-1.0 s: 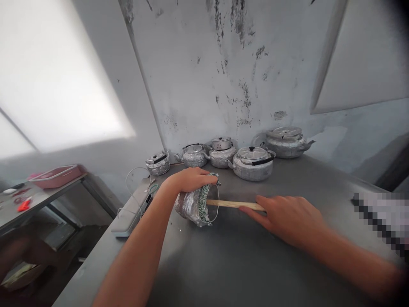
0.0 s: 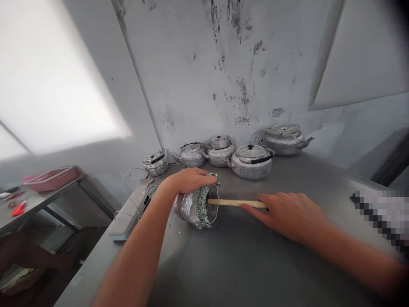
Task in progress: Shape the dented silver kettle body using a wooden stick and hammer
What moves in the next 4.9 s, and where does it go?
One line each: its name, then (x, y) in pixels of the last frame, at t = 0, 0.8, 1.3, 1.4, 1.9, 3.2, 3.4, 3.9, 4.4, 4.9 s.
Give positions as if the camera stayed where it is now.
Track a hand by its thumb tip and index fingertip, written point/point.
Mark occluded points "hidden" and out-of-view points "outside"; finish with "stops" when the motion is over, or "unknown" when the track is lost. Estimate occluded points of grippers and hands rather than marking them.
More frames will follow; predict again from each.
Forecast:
wooden-handled hammer: (254, 204) (249, 203) (245, 201) (247, 202) (247, 211) (248, 206) (249, 208) (250, 211) (250, 208) (252, 212)
right hand: (244, 204)/(267, 213) (249, 206)/(246, 207) (248, 205)/(242, 206) (242, 204)/(243, 207) (234, 213)/(241, 214) (232, 207)/(245, 209) stops

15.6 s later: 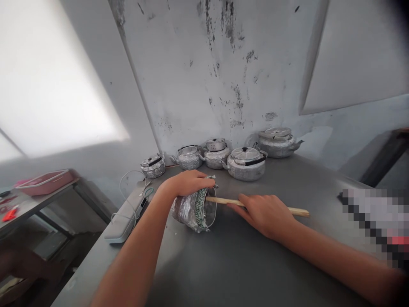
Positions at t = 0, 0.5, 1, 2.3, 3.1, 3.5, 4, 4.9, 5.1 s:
dented silver kettle: (194, 207) (194, 207) (193, 206) (194, 207) (194, 204) (188, 201) (186, 199) (194, 185) (196, 181)
wooden-handled hammer: (250, 205) (249, 206) (250, 209) (250, 210) (253, 208) (257, 201) (258, 198) (265, 167) (269, 172)
left hand: (214, 183)/(207, 192) (214, 183)/(209, 191) (215, 183)/(208, 190) (217, 183)/(210, 181) (216, 180)/(213, 175) (207, 180)/(207, 173) (205, 176)/(202, 169) unknown
right hand: (231, 205)/(246, 212) (231, 206)/(247, 213) (231, 208)/(246, 214) (231, 211)/(248, 218) (233, 210)/(250, 214) (241, 208)/(254, 209) (252, 201)/(253, 201) (262, 172)/(289, 182) (263, 174)/(288, 182)

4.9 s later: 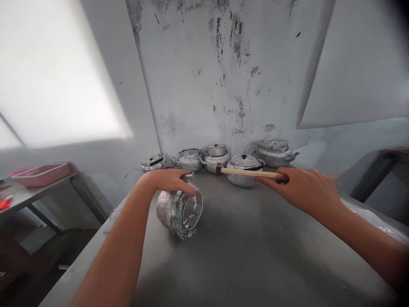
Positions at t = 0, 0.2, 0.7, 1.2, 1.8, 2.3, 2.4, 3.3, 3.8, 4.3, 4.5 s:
dented silver kettle: (195, 186) (198, 183) (211, 150) (211, 150) (212, 145) (174, 196) (174, 201) (194, 192) (191, 195) stops
wooden-handled hammer: (262, 175) (265, 179) (270, 183) (272, 184) (268, 187) (263, 194) (262, 193) (250, 198) (245, 199) (235, 201) (235, 201)
right hand: (259, 179)/(284, 190) (260, 181)/(283, 191) (264, 182)/(287, 194) (265, 184)/(286, 195) (262, 188)/(281, 197) (258, 195)/(275, 196) (257, 196)/(274, 196) (247, 201)/(258, 203) (246, 203)/(240, 199) (251, 212)/(223, 196) (258, 212)/(226, 199)

